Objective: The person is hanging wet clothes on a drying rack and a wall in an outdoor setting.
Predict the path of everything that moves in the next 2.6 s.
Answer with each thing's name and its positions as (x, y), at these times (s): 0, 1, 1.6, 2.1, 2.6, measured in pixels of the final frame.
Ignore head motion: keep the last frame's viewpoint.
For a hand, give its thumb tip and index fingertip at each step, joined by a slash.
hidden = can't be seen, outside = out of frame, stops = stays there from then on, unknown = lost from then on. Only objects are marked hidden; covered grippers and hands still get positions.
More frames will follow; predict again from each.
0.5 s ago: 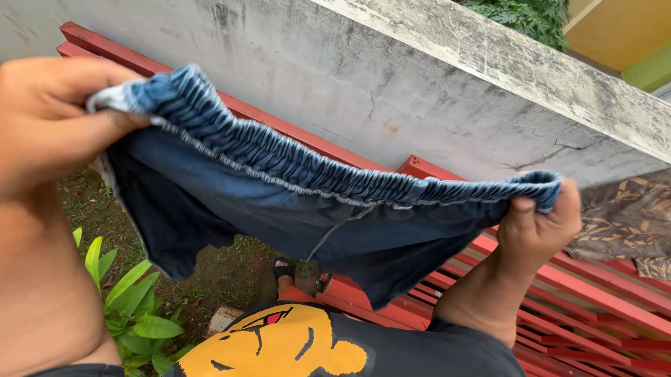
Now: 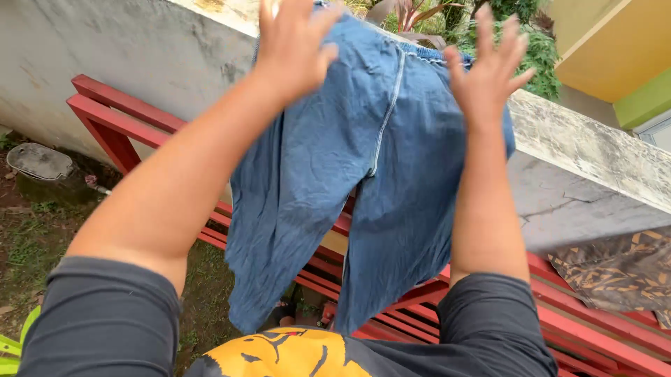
blue denim shorts: (367, 152) (355, 119) (254, 129) stops
right hand: (452, 49)/(493, 19) (294, 31)/outside (320, 80)/(352, 52) (308, 67)/(349, 39) (19, 109)/(43, 25)

